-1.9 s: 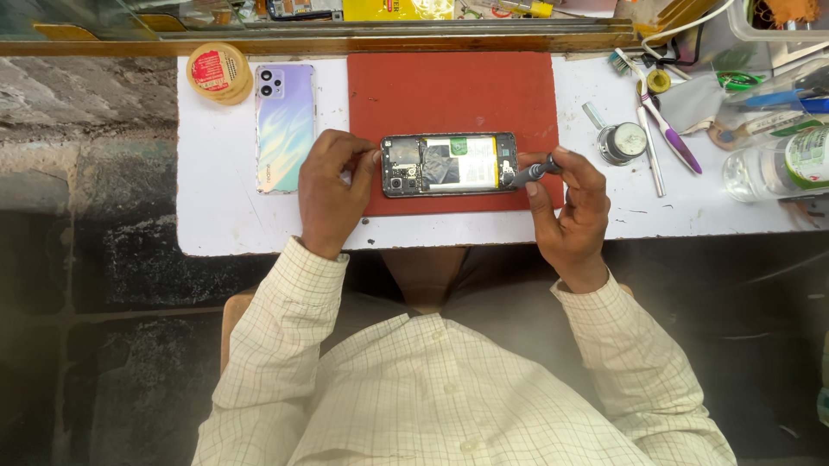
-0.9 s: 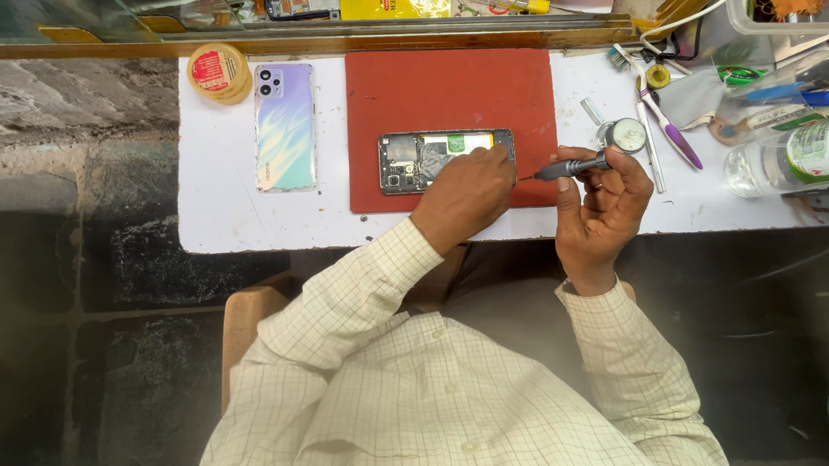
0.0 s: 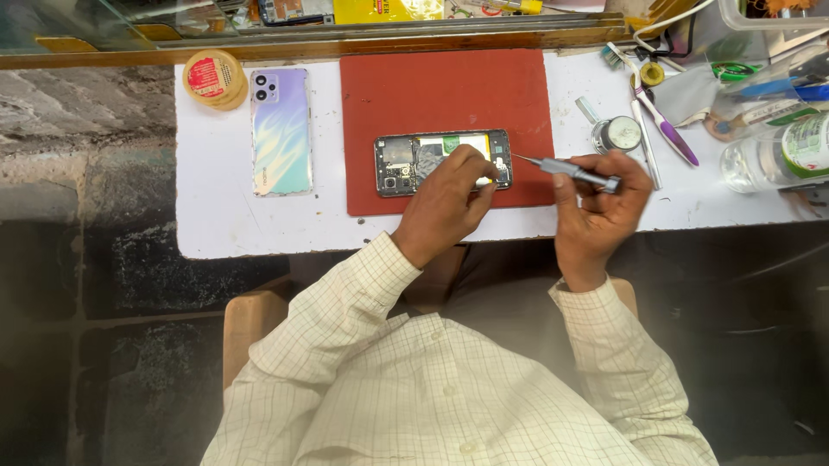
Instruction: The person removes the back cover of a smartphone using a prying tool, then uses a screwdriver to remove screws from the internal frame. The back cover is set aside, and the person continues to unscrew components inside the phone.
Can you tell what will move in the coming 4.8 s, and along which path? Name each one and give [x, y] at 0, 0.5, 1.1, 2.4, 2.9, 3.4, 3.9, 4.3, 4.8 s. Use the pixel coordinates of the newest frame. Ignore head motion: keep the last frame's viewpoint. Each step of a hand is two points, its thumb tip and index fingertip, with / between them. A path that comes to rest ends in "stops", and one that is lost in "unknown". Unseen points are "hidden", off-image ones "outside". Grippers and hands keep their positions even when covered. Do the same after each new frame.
grey precision screwdriver: [573, 171] [552, 179] outside hidden hidden hidden [542, 160] [511, 178] [509, 181]
left hand: [494, 189]/[492, 178] [495, 190]/[496, 172] [492, 190]/[494, 174] [497, 192]/[496, 180] [494, 189]/[497, 178] [497, 188]/[500, 179] [495, 174]/[499, 166] [472, 158]/[479, 155] [483, 166]/[491, 160]
right hand: [558, 178]/[610, 159] [537, 180]/[554, 173] outside unknown

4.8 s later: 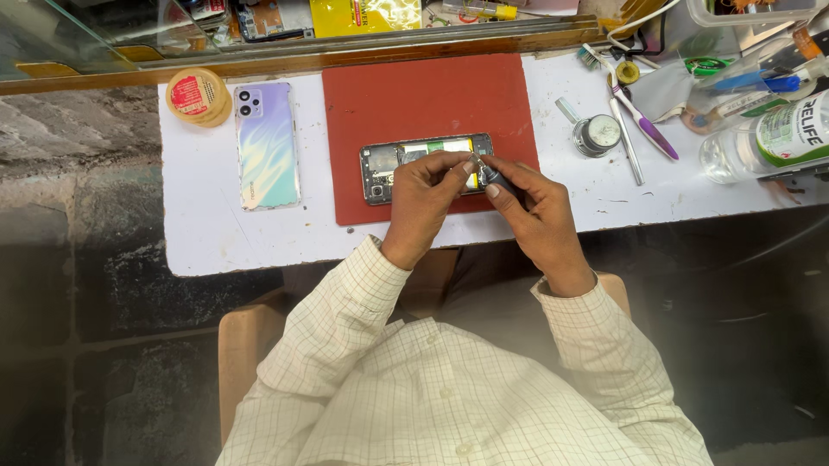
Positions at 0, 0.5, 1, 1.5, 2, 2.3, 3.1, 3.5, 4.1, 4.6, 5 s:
grey precision screwdriver: [497, 180] [495, 181] [540, 199] [524, 207] [557, 196] [549, 197] [540, 152] [537, 150] [538, 156] [537, 160] [554, 139]
left hand: [471, 166]/[478, 160] [474, 168]/[481, 160] [382, 157]/[388, 144] [371, 163]/[372, 152] [373, 165]/[371, 151] [392, 180]/[376, 144] [400, 209]/[383, 143] stops
right hand: [489, 189]/[482, 159] [492, 188]/[484, 159] [521, 201]/[527, 182] [512, 212]/[512, 192] [543, 203]/[553, 185] [539, 201]/[548, 183] [526, 162]/[558, 128] [522, 160]/[553, 125] [530, 154]/[556, 139] [536, 158]/[561, 142] [545, 145]/[580, 124]

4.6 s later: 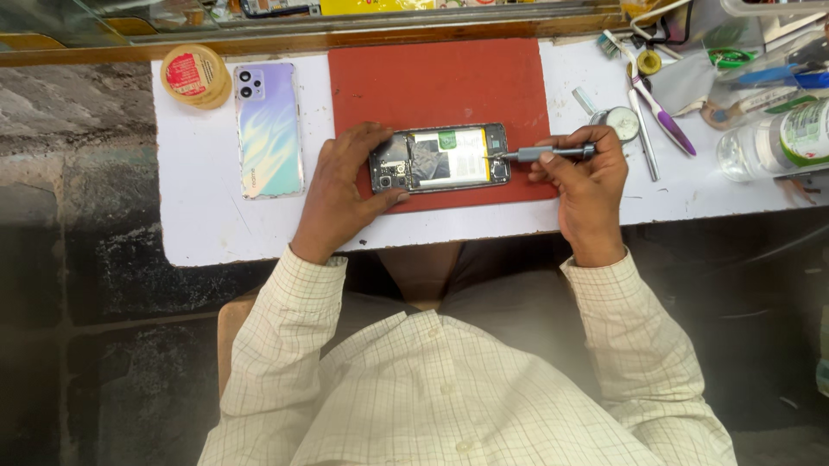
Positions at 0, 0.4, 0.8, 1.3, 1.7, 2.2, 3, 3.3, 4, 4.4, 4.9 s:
grey precision screwdriver: [548, 153] [569, 132] [554, 120] [519, 111] [516, 109] [514, 115] [556, 131] [538, 147] stops
right hand: [548, 151]/[574, 135] [559, 137]/[597, 117] [540, 127]/[568, 99] [514, 124]/[517, 93] [501, 123]/[515, 94] [503, 119]/[512, 98] [552, 138]/[565, 123] [533, 155]/[542, 135] [548, 134]/[542, 128] [532, 155]/[540, 136] [540, 152]/[544, 134]

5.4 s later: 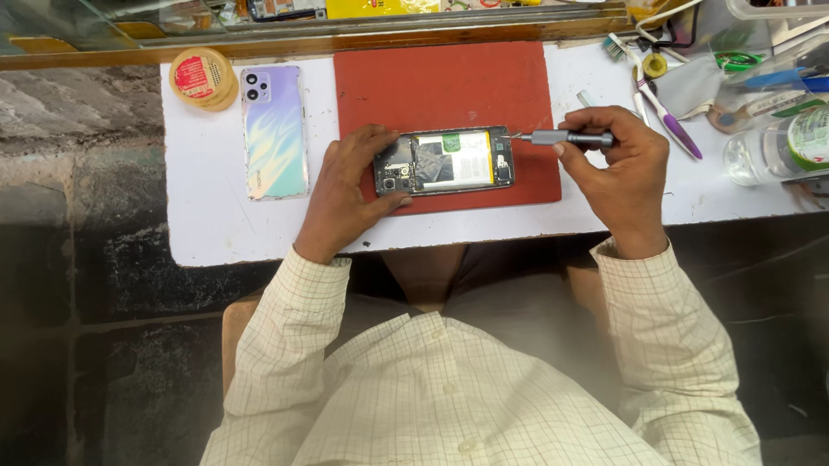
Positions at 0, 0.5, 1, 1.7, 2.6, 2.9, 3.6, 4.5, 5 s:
grey precision screwdriver: [565, 137] [557, 129] [530, 121] [519, 111] [544, 132] [549, 140] hidden hidden [551, 156]
right hand: [559, 146]/[571, 122] [545, 136]/[562, 112] [522, 132]/[532, 102] [505, 124]/[521, 99] [543, 145]/[542, 124] [544, 149]/[555, 132] [537, 163]/[506, 134] [544, 167]/[510, 133] [544, 168]/[553, 146]

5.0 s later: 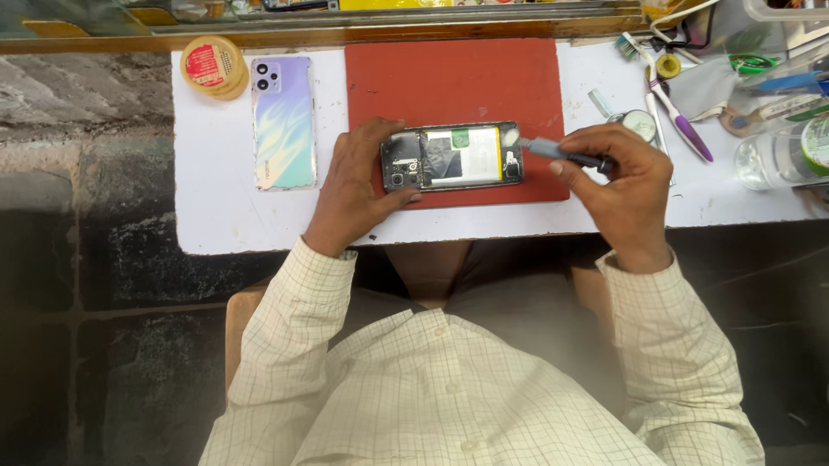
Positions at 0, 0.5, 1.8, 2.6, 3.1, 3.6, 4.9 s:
grey precision screwdriver: [560, 153] [477, 182] [427, 151] [427, 151] [425, 156] [428, 152] [434, 155]
right hand: [552, 165]/[562, 142] [478, 189]/[485, 170] [416, 165]/[424, 133] [416, 176]/[435, 134] [424, 172]/[432, 140] [423, 172]/[435, 137] [424, 176]/[437, 128]

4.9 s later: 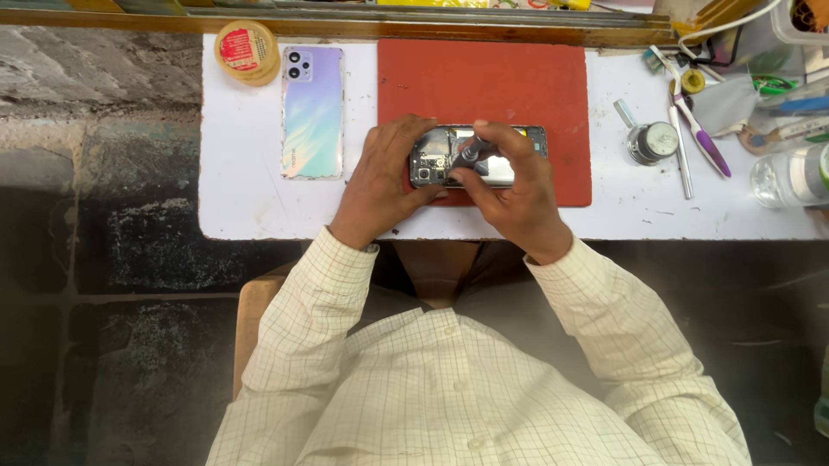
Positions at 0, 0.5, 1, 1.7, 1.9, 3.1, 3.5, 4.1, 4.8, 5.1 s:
grey precision screwdriver: [469, 154] [505, 153] [502, 145] [525, 146] [532, 144] [501, 108] [490, 103] [483, 98] stops
left hand: [441, 197]/[434, 123] [444, 198]/[435, 123] [444, 183]/[440, 170] [404, 113]/[397, 110] [400, 102]/[397, 92] [417, 168]/[408, 127] stops
right hand: [455, 175]/[477, 128] [493, 169]/[534, 119] [490, 162]/[540, 114] [506, 159]/[555, 119] [512, 156]/[565, 117] [487, 122]/[524, 73] [477, 114]/[506, 65] [469, 109]/[500, 55] [470, 112]/[500, 63] [469, 112]/[496, 64]

